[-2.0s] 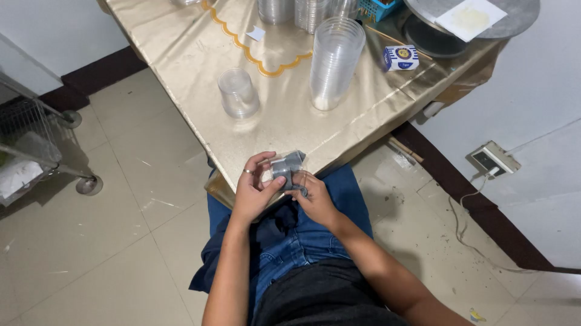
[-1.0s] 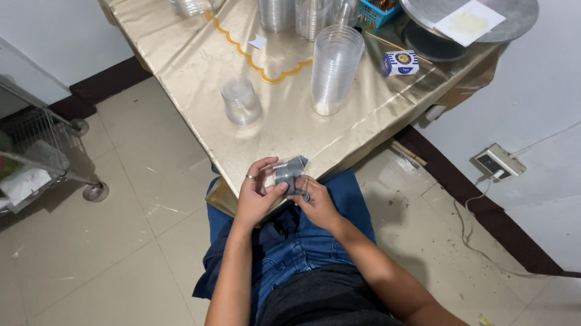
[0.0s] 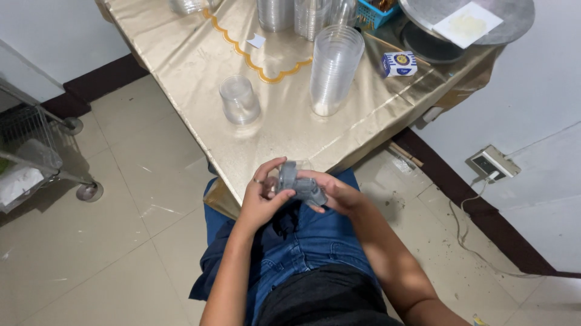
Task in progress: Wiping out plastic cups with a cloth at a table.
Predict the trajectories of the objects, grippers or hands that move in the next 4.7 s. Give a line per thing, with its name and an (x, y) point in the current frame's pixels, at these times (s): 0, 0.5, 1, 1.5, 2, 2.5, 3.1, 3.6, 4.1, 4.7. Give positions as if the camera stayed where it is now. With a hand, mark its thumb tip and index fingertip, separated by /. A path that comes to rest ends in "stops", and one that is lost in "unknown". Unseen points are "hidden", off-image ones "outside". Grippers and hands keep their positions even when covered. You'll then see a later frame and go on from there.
gray cloth: (300, 185) (291, 177) (285, 176) (287, 177) stops
left hand: (293, 195)/(283, 161) (290, 193)/(273, 154) (286, 189)/(272, 154) (283, 184)/(273, 157) stops
right hand: (335, 183)/(290, 177) (298, 202)/(288, 176) (290, 223)/(275, 181) (289, 220)/(277, 178) (291, 226)/(280, 187) (285, 219)/(277, 182) (282, 220)/(277, 183) stops

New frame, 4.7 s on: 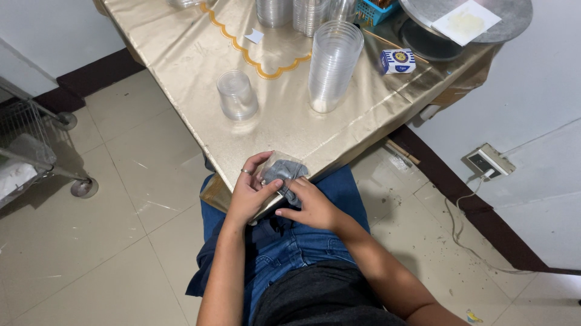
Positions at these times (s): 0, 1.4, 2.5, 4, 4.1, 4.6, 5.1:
gray cloth: (288, 175) (297, 176) (296, 192) (292, 185) (297, 186) (312, 164) (296, 133)
clear plastic cup: (279, 170) (275, 176) (277, 175) (280, 178) (283, 180) (271, 175) (261, 159)
left hand: (281, 183)/(271, 155) (290, 195)/(270, 155) (282, 186)/(272, 157) (291, 195)/(272, 159) (292, 198)/(275, 160) (257, 181)/(249, 148) (265, 179)/(245, 142)
right hand: (278, 215)/(277, 183) (333, 175)/(293, 165) (306, 187)/(292, 191) (307, 178)/(291, 186) (320, 168)/(290, 188) (305, 152)/(312, 142) (293, 159)/(288, 146)

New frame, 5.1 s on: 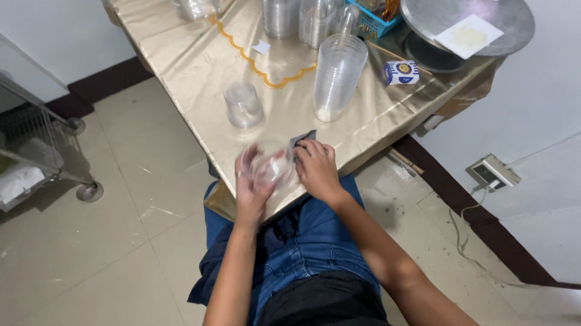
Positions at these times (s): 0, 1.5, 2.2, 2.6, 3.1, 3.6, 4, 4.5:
gray cloth: (303, 139) (315, 135) (313, 134) (300, 144) (299, 148) (296, 166) (289, 174) (289, 173)
clear plastic cup: (269, 165) (347, 52) (344, 51) hidden hidden hidden hidden hidden
short stack of clear plastic cups: (243, 105) (243, 105) (243, 105) (243, 105) (248, 115) (261, 142) stops
left hand: (272, 185)/(253, 148) (365, 65)/(333, 24) (363, 64)/(324, 17) (302, 76)/(260, 38) (264, 124)/(242, 98) (262, 142)/(240, 129) (267, 144)/(245, 129) (261, 141)/(241, 130)
right hand: (300, 165)/(295, 152) (294, 162)/(294, 144) (294, 163)/(294, 144) (294, 162)/(289, 151) (300, 160)/(293, 151) (305, 151)/(289, 136) (285, 163)/(278, 152) (286, 161)/(281, 155)

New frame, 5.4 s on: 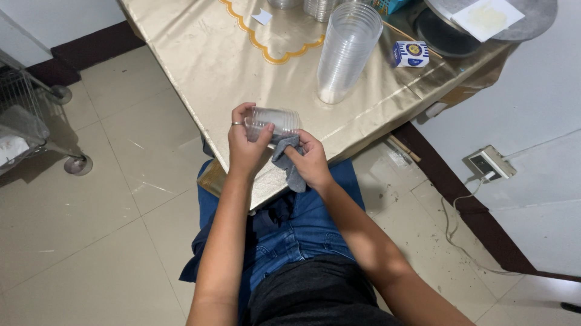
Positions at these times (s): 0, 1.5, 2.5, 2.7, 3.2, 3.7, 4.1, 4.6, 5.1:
gray cloth: (289, 161) (293, 144) (308, 141) (306, 143) (306, 144) (293, 155) (294, 157) (286, 160) (286, 149)
short stack of clear plastic cups: (273, 125) (279, 104) (241, 94) stops
clear plastic cup: hidden (274, 143) (255, 128) (254, 126) (249, 134) (275, 146) (275, 147) (271, 149) (278, 151)
left hand: (272, 126)/(254, 105) (272, 137)/(276, 117) (248, 119)/(239, 107) (249, 116)/(242, 106) (247, 129)/(231, 112) (284, 150)/(269, 126) (286, 151)/(268, 127) (270, 144)/(261, 127) (285, 152)/(271, 129)
right hand: (285, 147)/(282, 136) (294, 123)/(286, 119) (321, 128)/(314, 122) (318, 126)/(311, 122) (317, 127)/(308, 121) (287, 149)/(283, 138) (288, 150)/(288, 141) (299, 187)/(274, 149) (285, 149)/(288, 141)

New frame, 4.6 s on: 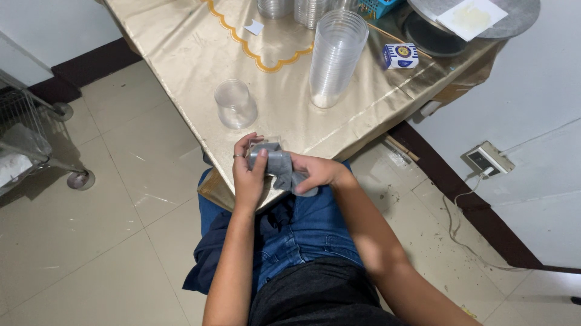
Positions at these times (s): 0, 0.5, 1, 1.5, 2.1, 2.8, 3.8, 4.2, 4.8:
gray cloth: (281, 167) (281, 156) (278, 150) (274, 166) (273, 165) (276, 181) (285, 173) (274, 175) (278, 177)
clear plastic cup: (266, 156) (273, 157) (272, 157) (270, 162) (265, 159) (267, 162) (280, 157) (268, 160) (271, 161)
left hand: (265, 151)/(256, 135) (280, 159)/(265, 137) (277, 157)/(263, 135) (272, 157)/(267, 142) (259, 153)/(256, 138) (265, 157)/(260, 140) (257, 159)/(241, 133) (286, 179)/(282, 145) (229, 200)/(227, 184)
right hand: (296, 192)/(269, 156) (280, 156)/(284, 147) (285, 158)/(280, 147) (276, 191)/(268, 172) (270, 182)/(269, 165) (271, 208)/(257, 171) (276, 173)/(271, 167) (265, 181)/(263, 171) (268, 183)/(265, 174)

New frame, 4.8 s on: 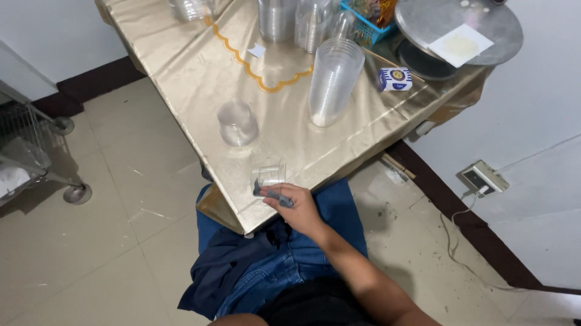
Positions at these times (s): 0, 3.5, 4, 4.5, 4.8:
gray cloth: (275, 195) (272, 207) (272, 207) (301, 204) (292, 203)
clear plastic cup: (269, 179) (263, 191) (263, 191) (292, 191) (282, 187)
right hand: (265, 201)/(263, 192) (264, 215)/(259, 204) (265, 214)/(260, 204) (293, 212)/(288, 203) (284, 210)/(279, 201)

